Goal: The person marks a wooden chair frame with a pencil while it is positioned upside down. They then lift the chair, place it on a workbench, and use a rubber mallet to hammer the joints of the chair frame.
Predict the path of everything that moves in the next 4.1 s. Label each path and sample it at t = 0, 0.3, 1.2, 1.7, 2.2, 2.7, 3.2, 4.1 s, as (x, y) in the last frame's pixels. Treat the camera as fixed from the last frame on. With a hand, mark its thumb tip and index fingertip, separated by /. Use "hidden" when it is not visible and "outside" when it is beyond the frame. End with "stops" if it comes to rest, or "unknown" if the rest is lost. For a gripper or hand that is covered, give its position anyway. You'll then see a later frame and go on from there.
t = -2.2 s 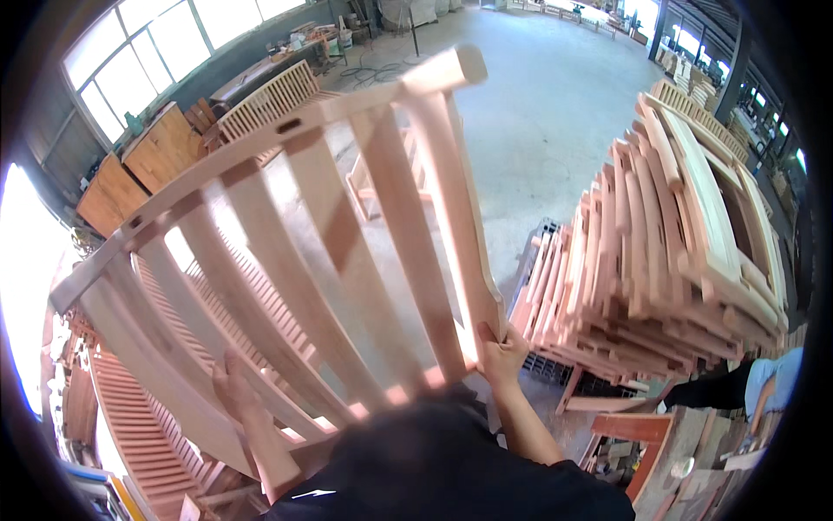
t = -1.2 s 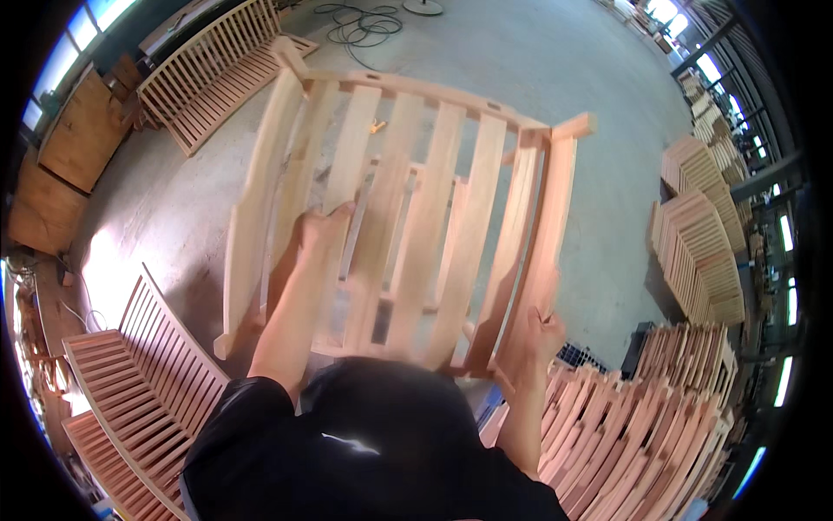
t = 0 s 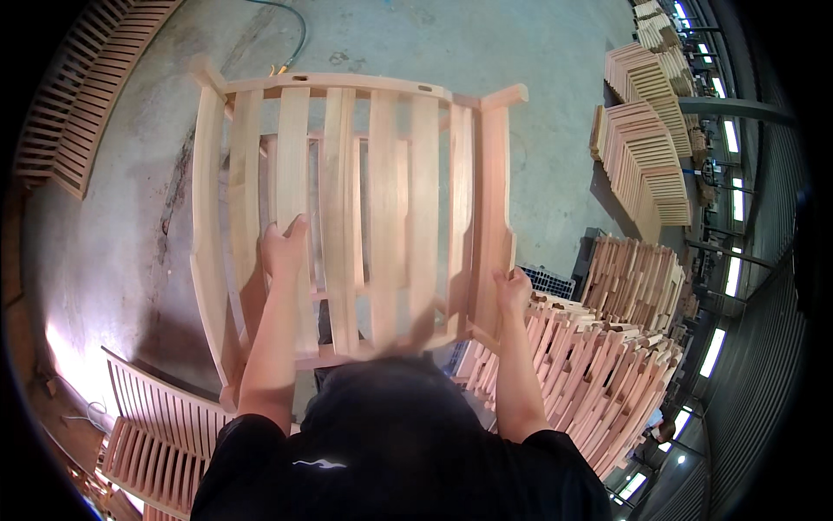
slatted wooden chair frame with leg posts: (358, 215) (367, 245) (457, 386) (491, 472) (486, 471) (443, 395) (464, 375) (429, 386)
left hand: (305, 219)/(280, 226) (303, 219)/(274, 224) (367, 323)/(339, 299) (387, 378)/(385, 355) (415, 384)/(413, 359) (359, 345)/(365, 317) (351, 333)/(379, 307) (367, 325)/(380, 297)
right hand: (497, 271)/(508, 284) (495, 268)/(506, 282) (441, 422)/(442, 418) (413, 468)/(412, 464) (385, 483)/(383, 481) (384, 465)/(381, 463) (366, 454)/(363, 451) (365, 467)/(362, 462)

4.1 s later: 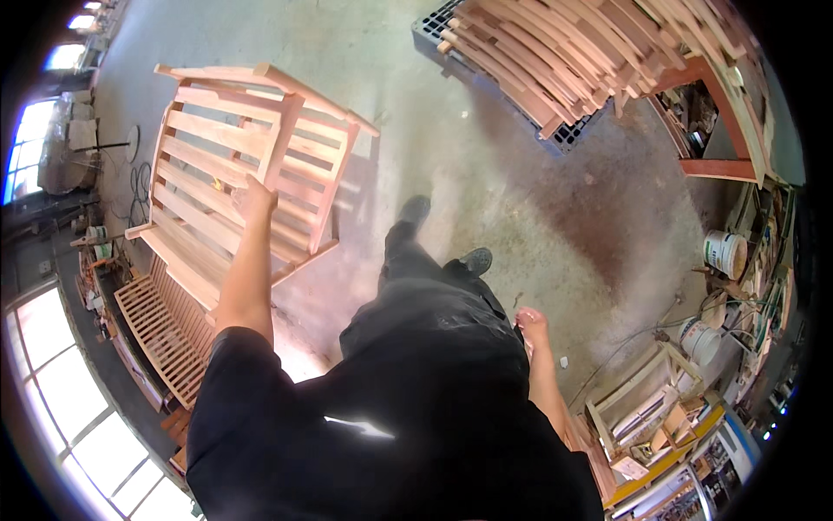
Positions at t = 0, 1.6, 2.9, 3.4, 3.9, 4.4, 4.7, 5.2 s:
wooden leg frame with two posts and a wide rail: hidden (780, 144) (772, 123) (769, 119) (761, 123) stops
left hand: (274, 191)/(249, 172) (742, 206)/(738, 196) (760, 145)/(755, 139) (757, 119)/(750, 114) (761, 139)/(753, 136) (762, 138)/(755, 140) (766, 125)/(759, 126) unknown
right hand: (519, 314)/(517, 311) (720, 273)/(717, 275) (770, 121)/(768, 118) (766, 108)/(763, 106) unknown

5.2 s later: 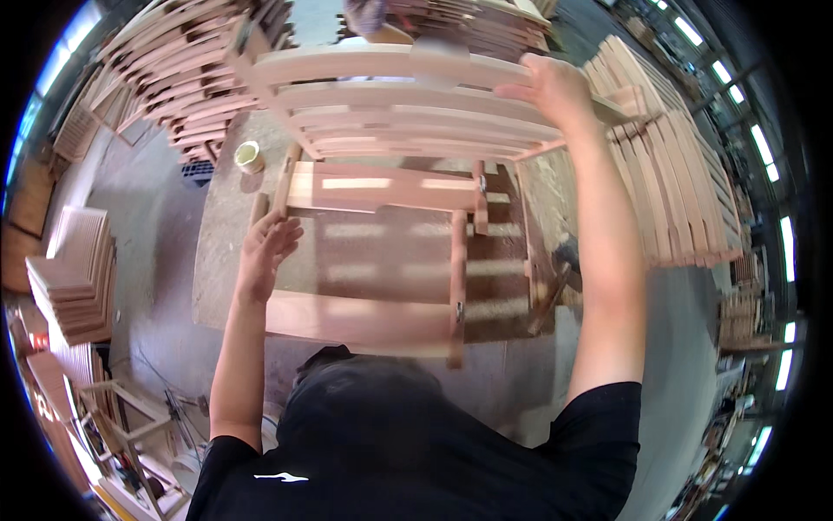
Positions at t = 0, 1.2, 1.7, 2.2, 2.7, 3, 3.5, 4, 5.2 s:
curved slatted wooden seat panel: (410, 107) (421, 186) (431, 203) (430, 212) (369, 222) (284, 201) (171, 262) (174, 156) (322, 190)
left hand: (280, 226)/(280, 214) (370, 177)/(379, 165) (409, 174)/(403, 169) (400, 197)/(405, 186) (307, 213)/(326, 196) (166, 239)/(182, 191) unknown
right hand: (496, 90)/(532, 77) (496, 185)/(528, 178) (508, 229)/(514, 230) (498, 260)/(493, 247) (457, 306)/(456, 290) (349, 361)/(409, 303) (354, 287)/(382, 195) (367, 271)/(373, 240) (356, 290)/(362, 296)

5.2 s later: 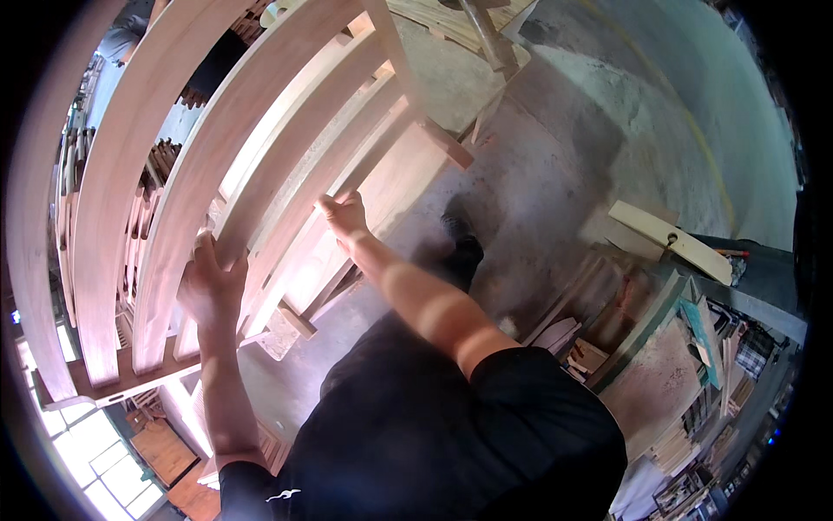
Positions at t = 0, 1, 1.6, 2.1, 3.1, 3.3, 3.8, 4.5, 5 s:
curved slatted wooden seat panel: (228, 176) (230, 161) (222, 223) (221, 210) (198, 167) (233, 140) (240, 108) (254, 138) (249, 163)
rubber mallet with wooden handle: (476, 20) (476, 20) (476, 20) (476, 20) (476, 20) (476, 20) (453, 7) (508, 173) (452, 154)
left hand: (236, 251)/(211, 234) (246, 242)/(222, 218) (257, 242)/(235, 228) (258, 243)/(245, 237) (111, 250)/(73, 265) (114, 240)/(57, 224) (133, 173)/(88, 165) (122, 205)/(76, 187) (120, 253)/(67, 231)
right hand: (316, 200)/(332, 199) (319, 190)/(333, 194) (329, 185)/(340, 189) (335, 192)/(347, 191) (402, 171)/(405, 174) (486, 60)/(493, 54) (450, 23)/(455, 21) (534, 178)/(536, 165) (473, 145)/(473, 143)

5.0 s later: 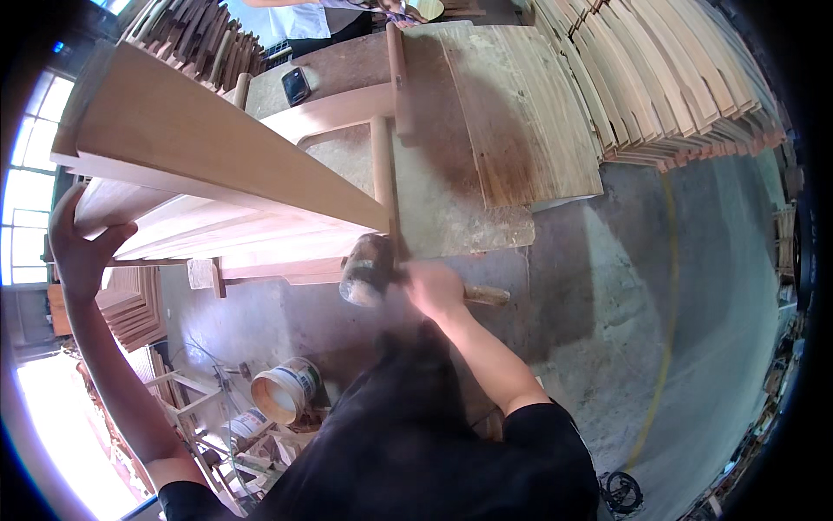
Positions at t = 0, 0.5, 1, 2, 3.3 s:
curved slatted wooden seat panel: (221, 208) (223, 208) (220, 209) (216, 206) (165, 265)
rubber mallet with wooden handle: (388, 276) (391, 306) (411, 334) (427, 159) (474, 200)
left hand: (116, 225)/(89, 186) (114, 228)/(87, 186) (116, 233)/(92, 198) (119, 227)/(95, 187) (147, 225)/(107, 222)
right hand: (409, 282)/(412, 280) (412, 311)/(416, 306) (420, 340)/(431, 337) (425, 186)/(437, 185) (475, 234)/(479, 224)

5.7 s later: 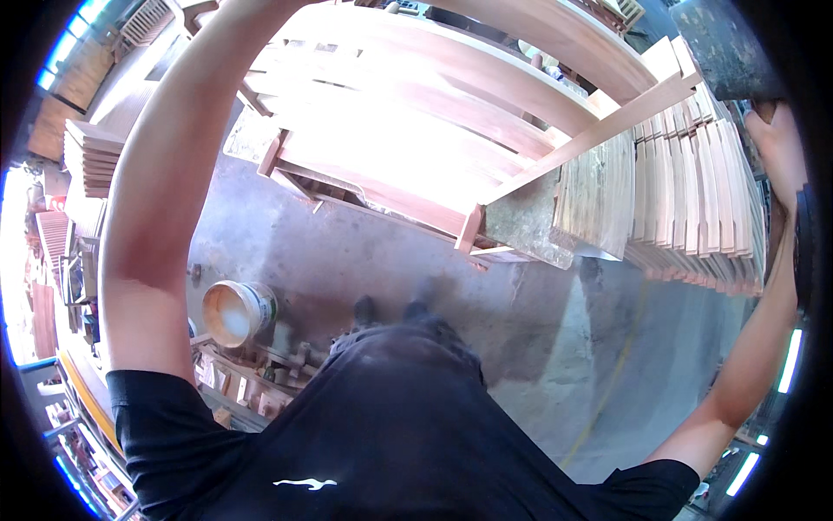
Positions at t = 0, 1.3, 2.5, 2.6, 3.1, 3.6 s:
curved slatted wooden seat panel: (429, 85) (430, 104) (406, 91) (407, 93) (385, 102) hidden
rubber mallet with wooden handle: hidden hidden hidden (738, 68) (748, 117) (536, 295)

